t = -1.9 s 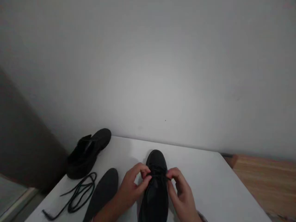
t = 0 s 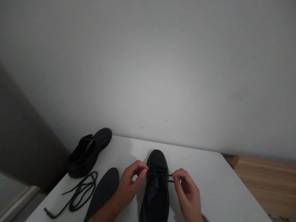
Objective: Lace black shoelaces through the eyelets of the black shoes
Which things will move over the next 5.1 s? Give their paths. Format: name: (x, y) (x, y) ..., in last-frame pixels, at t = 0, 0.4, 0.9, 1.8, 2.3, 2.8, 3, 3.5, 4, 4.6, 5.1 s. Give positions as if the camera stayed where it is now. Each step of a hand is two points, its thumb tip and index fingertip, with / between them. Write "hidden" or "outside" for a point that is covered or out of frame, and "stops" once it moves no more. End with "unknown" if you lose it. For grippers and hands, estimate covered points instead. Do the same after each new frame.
left hand: (146, 169)/(147, 173) (148, 172)/(151, 174) (150, 174)/(152, 175) (149, 173)/(153, 171) (150, 174)/(152, 175) (150, 173)/(153, 175) (149, 173)/(152, 176) (150, 173)/(154, 173) (151, 173)/(156, 173) (149, 175)/(151, 177) (150, 179)/(151, 182)
right hand: (175, 175)/(172, 178) (176, 179)/(172, 179) (176, 172)/(172, 177) (166, 174)/(165, 179) (168, 175)/(166, 177) (168, 176)/(169, 180) (168, 175)/(168, 178) (169, 175)/(168, 177) (169, 177)/(167, 178) (170, 177)/(168, 178) (172, 184)/(171, 191)

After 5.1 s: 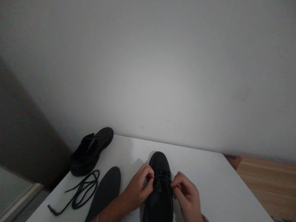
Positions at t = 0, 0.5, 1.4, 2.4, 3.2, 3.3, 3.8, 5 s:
left hand: (152, 179)/(153, 182) (152, 176)/(154, 178) (151, 179)/(153, 179) (148, 173)/(150, 176) (148, 172)/(149, 174) (148, 172)/(148, 174) (149, 170)/(147, 176) (137, 164)/(144, 173)
right hand: (174, 185)/(173, 191) (174, 177)/(173, 179) (174, 177)/(173, 178) (174, 178)/(172, 179) (177, 172)/(177, 169) (180, 172)/(176, 170) (184, 174)/(175, 173) (177, 188)/(170, 186)

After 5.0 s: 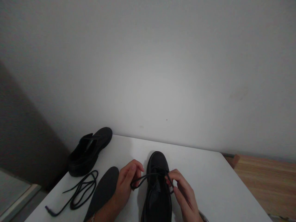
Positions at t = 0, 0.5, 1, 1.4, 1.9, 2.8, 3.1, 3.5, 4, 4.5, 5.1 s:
black shoelace: (156, 175) (157, 174) (159, 174) (159, 175) (160, 174) (164, 176) (165, 173) (168, 174) (169, 173) (173, 175) (177, 168)
left hand: (136, 164)/(143, 172) (144, 163)/(145, 170) (150, 174)/(153, 175) (150, 174)/(152, 177) (150, 175)/(154, 171) (149, 179)/(151, 182) (148, 178)/(150, 179) (144, 170)/(145, 172) (153, 178)/(153, 179) (155, 194)/(153, 190) (151, 178)/(156, 171)
right hand: (175, 187)/(168, 184) (170, 172)/(167, 170) (167, 173)/(167, 174) (167, 173)/(167, 178) (169, 172)/(168, 176) (176, 175)/(174, 172) (184, 171)/(181, 170) (189, 173)/(186, 170) (195, 179)/(184, 165) (198, 173)/(191, 159) (209, 176)/(187, 157)

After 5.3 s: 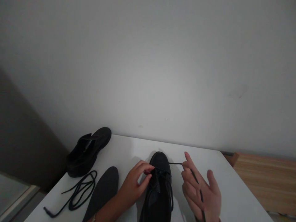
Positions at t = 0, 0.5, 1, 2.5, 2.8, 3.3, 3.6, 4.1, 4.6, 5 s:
black shoelace: (177, 166) (169, 175) (167, 174) (164, 175) (162, 173) (154, 169) (153, 171) (164, 171) (171, 173) (173, 170)
left hand: (150, 175)/(155, 170) (155, 184)/(158, 178) (151, 173)/(154, 175) (150, 177)/(147, 182) (141, 171)/(142, 173) (127, 155)/(131, 161) (124, 155)/(129, 162) (142, 166)/(140, 156) (155, 189)/(160, 180) (154, 187)/(157, 182)
right hand: (207, 169)/(187, 155) (175, 168)/(172, 169) (173, 168)/(171, 169) (171, 169)/(169, 171) (171, 169)/(169, 168) (171, 172)/(168, 169) (168, 174)/(164, 174) (171, 171)/(169, 173) (178, 168)/(173, 171) (190, 165)/(186, 166)

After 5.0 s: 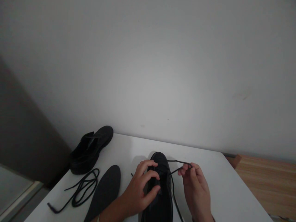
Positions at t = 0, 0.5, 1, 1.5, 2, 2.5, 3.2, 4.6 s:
black shoelace: (175, 171) (181, 164) (173, 166) (174, 169) (175, 170) (180, 172) (185, 166) (154, 179)
left hand: (156, 187)/(159, 182) (155, 187)/(160, 177) (151, 170)/(157, 163) (151, 170)/(157, 163) (152, 170)/(157, 164) (151, 170)/(157, 163) (151, 170)/(157, 164) (147, 169)/(156, 174)
right hand: (192, 167)/(187, 167) (195, 165)/(195, 163) (170, 173)/(169, 175) (170, 175)/(173, 181) (172, 173)/(174, 180) (189, 168)/(184, 172) (195, 168)/(192, 170) (163, 188)/(159, 178)

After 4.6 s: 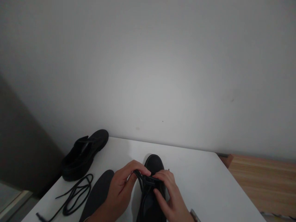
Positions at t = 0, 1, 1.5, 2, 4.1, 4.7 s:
black shoelace: (147, 181) (155, 195) (147, 204) (108, 191) (111, 202) (111, 202)
left hand: (140, 171)/(149, 176) (147, 194)/(159, 193) (147, 190)/(151, 201) (102, 172)/(106, 174) (154, 215)/(157, 221) (147, 192)/(158, 171)
right hand: (157, 190)/(153, 180) (167, 196)/(158, 197) outside/(148, 209) (161, 204)/(154, 203) (162, 195)/(157, 205) (166, 192)/(157, 193)

